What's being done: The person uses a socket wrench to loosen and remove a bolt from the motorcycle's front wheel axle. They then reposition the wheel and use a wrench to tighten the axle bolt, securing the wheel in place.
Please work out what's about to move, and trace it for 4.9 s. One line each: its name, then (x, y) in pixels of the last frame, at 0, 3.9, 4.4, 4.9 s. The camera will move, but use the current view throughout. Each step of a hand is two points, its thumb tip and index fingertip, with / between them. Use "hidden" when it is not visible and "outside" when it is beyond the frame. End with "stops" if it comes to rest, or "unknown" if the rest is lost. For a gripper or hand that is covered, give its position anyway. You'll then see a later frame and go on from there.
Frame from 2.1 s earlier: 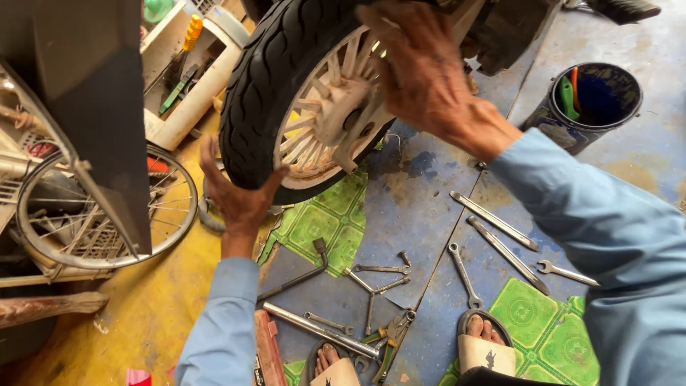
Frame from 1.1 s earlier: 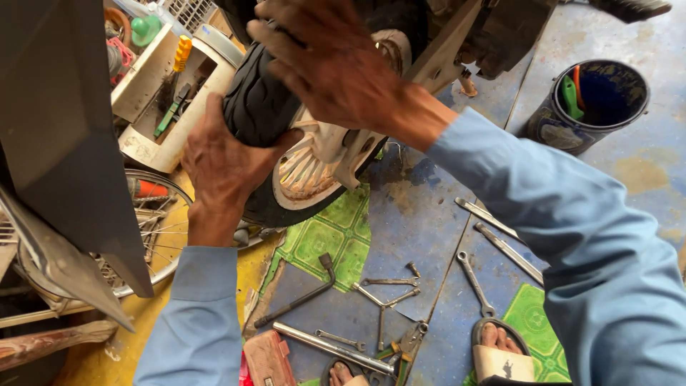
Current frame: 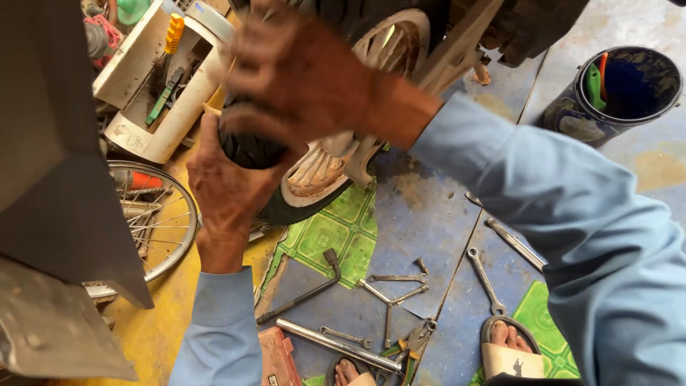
left hand: (306, 147)/(239, 128) (310, 141)/(239, 114) (300, 158)/(228, 131) (317, 136)/(239, 100)

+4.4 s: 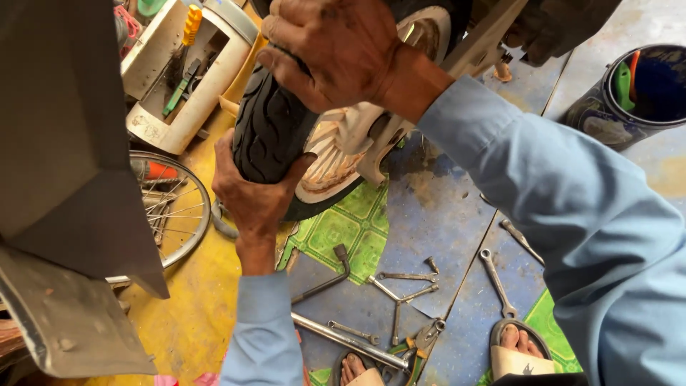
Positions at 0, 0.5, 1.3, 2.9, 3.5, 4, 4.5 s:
motorcycle wheel with black tire and white spokes: (327, 116) (326, 115) (329, 118) (329, 128) (340, 123) (356, 117) (363, 112)
left hand: (313, 153)/(243, 125) (331, 132)/(254, 94) (208, 99)/(251, 98) (192, 171)/(233, 183) (209, 148)/(246, 153) (215, 173)/(245, 169) (224, 173)/(251, 161)
right hand: (269, 53)/(281, 32) (283, 49)/(300, 13) (266, 59)/(294, 49) (401, 139)/(408, 121) (410, 276)/(408, 271) (323, 240)/(320, 242) (392, 273)/(394, 276)

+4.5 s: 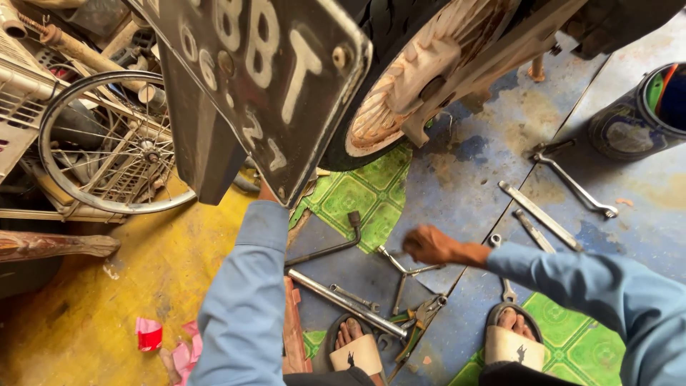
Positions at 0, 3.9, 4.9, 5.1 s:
motorcycle wheel with black tire and white spokes: (413, 75) (435, 48) (404, 65) (413, 50)
left hand: (264, 111)/(288, 107) (415, 57)/outside (354, 115)/(295, 87) (341, 146)/(281, 122)

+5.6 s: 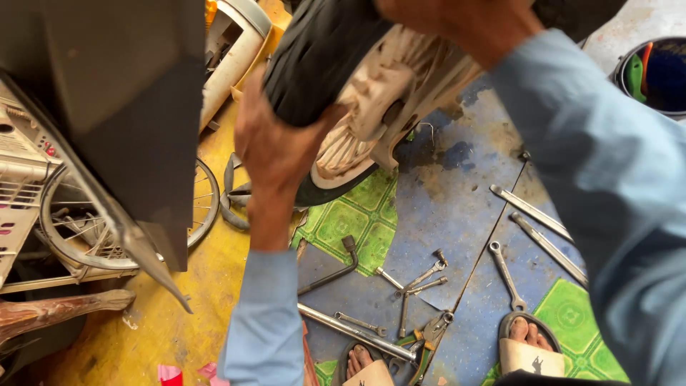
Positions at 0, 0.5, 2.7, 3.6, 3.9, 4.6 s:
motorcycle wheel with black tire and white spokes: (354, 86) (356, 100) (360, 94) (364, 87) (369, 81) (399, 71)
left hand: (347, 108)/(279, 77) (350, 93)/(277, 67) (301, 110)/(241, 94) (303, 152)/(258, 145) (308, 137)/(261, 129) (401, 15)/outside

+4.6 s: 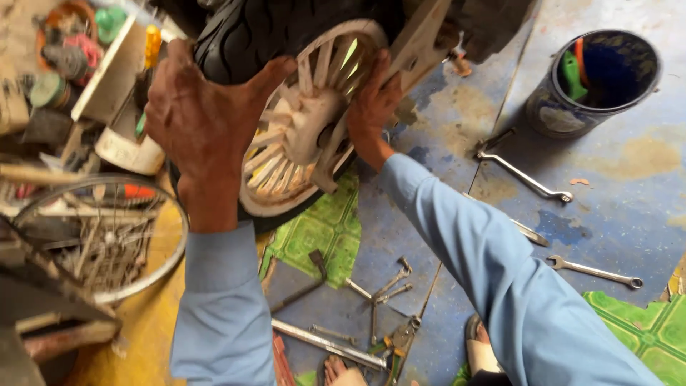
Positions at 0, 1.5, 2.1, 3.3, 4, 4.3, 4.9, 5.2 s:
motorcycle wheel with black tire and white spokes: (295, 113) (289, 115) (276, 123) (302, 116) (298, 121) (290, 120) (288, 116) (307, 114)
left hand: (289, 58)/(177, 32) (252, 137)/(188, 98) (251, 243)/(231, 237) (250, 98)/(177, 63) (266, 74)/(193, 40) (286, 76)/(219, 12) (244, 135)/(179, 110) (301, 67)/(231, 3)
right hand: (390, 67)/(389, 29) (384, 65)/(384, 34) (374, 60)/(386, 37) (372, 75)/(382, 54) (367, 65)/(377, 53) (373, 70)/(382, 43) (368, 74)/(381, 45) (364, 72)/(377, 46)

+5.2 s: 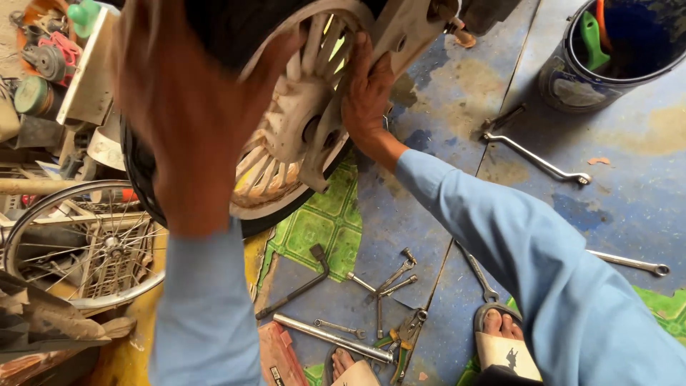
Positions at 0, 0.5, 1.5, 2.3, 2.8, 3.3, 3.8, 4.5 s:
motorcycle wheel with black tire and white spokes: (279, 113) (264, 108) (253, 112) (251, 112) (258, 105) (267, 103) (278, 105) (278, 111)
left hand: (265, 60)/outside (200, 134)/(216, 132) (245, 108)/(246, 97) (232, 122)/(228, 108) (154, 194)/(133, 154) (215, 132)/(148, 107) (280, 18)/outside (228, 96)/(161, 37)
right hand: (354, 51)/(366, 21) (361, 53)/(361, 55) (364, 64)/(366, 38) (360, 71)/(373, 39) (345, 50)/(355, 55) (459, 56)/(464, 43) (447, 32)/(449, 37) (448, 34)/(454, 32)

